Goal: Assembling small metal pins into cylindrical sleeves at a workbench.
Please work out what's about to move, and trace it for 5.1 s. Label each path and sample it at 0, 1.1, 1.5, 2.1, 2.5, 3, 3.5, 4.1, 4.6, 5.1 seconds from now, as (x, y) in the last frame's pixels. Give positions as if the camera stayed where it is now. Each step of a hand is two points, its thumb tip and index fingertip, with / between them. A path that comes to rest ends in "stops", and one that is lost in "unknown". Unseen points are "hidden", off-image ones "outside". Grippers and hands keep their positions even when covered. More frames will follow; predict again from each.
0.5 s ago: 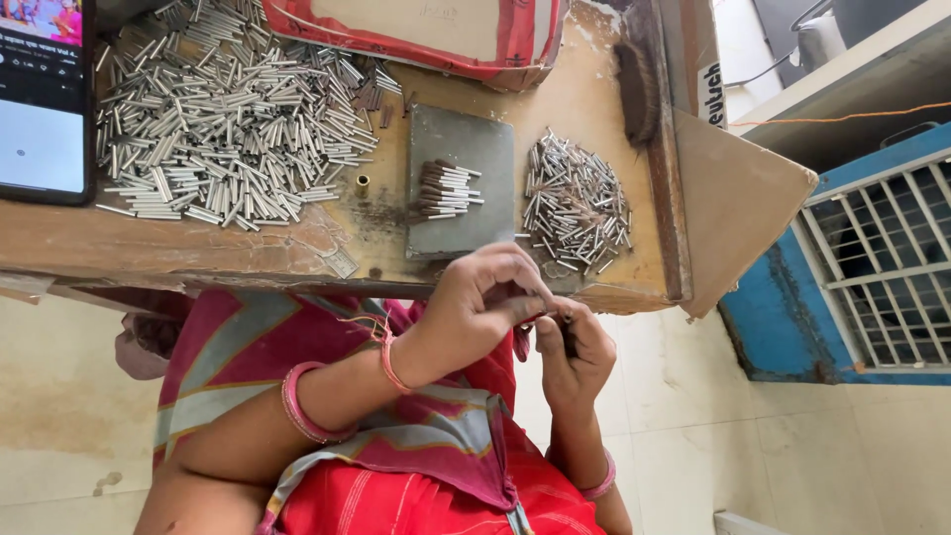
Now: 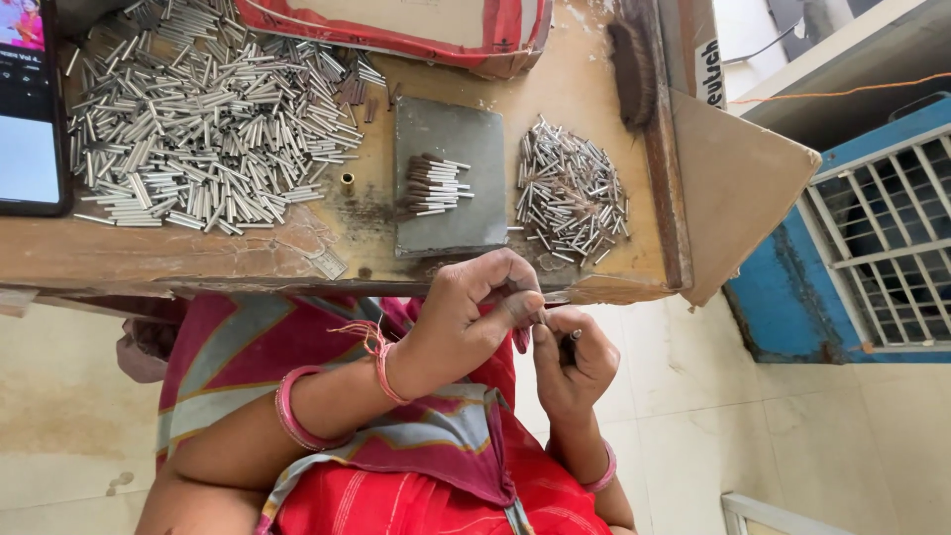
thin black pin tool: (568, 348) (568, 353) (569, 357) (570, 357) (574, 355) (563, 357) (560, 359) (603, 324) (599, 289) (594, 254)
small metal sleeve with brown bristles: (541, 317) (551, 325) (541, 328) (547, 323) (552, 316) (536, 331) (543, 331) (519, 297) hidden hidden
left hand: (536, 299)/(531, 302) (545, 326)/(547, 321) (542, 314)/(539, 308) (514, 264)/(545, 287) (524, 312)/(532, 295) (534, 320)/(534, 313) (541, 335)/(535, 319) (502, 297)/(506, 287) (440, 186)/(451, 159) (560, 239)/(562, 210)
right hand: (541, 320)/(545, 323) (538, 331)/(545, 326) (544, 330)/(552, 334) (546, 334)/(549, 338) (554, 330)/(550, 333) (540, 335)/(538, 332) (537, 334)/(536, 332) (600, 306)/(584, 316) (548, 232)/(558, 225) (566, 233)/(575, 228)

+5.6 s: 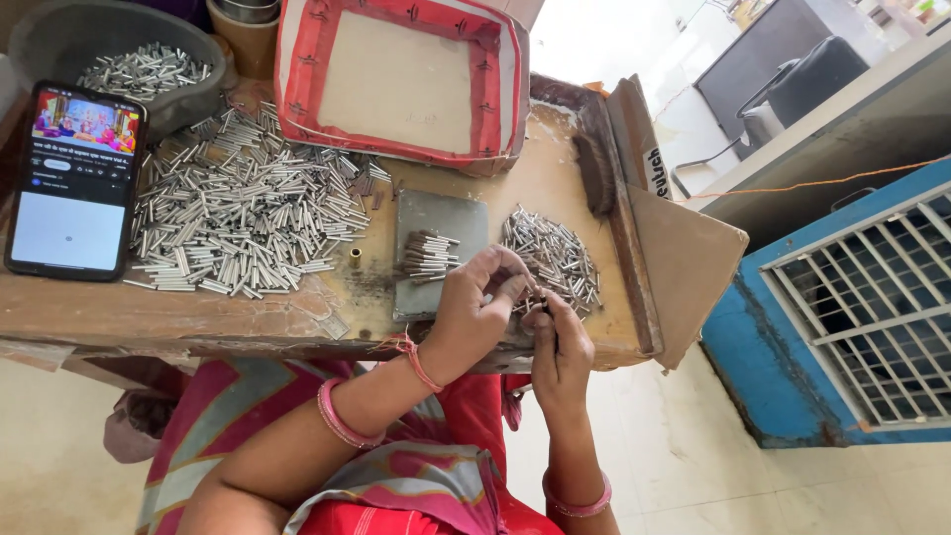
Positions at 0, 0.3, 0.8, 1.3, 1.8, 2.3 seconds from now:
thin black pin tool: (553, 330) (548, 352) (549, 362) (546, 372) (542, 373) (546, 381)
small metal sleeve with brown bristles: (535, 296) (529, 313) (528, 320) (528, 328) (527, 342) (537, 354)
left hand: (520, 278)/(521, 277) (510, 279)/(515, 280) (510, 293)/(513, 292) (517, 318)/(522, 309) (515, 331)/(520, 325) (528, 350)/(527, 341)
right hand: (542, 315)/(543, 290) (539, 336)/(536, 310) (539, 347)/(534, 323) (535, 353)/(529, 330) (527, 355)/(526, 336) (532, 358)/(527, 343)

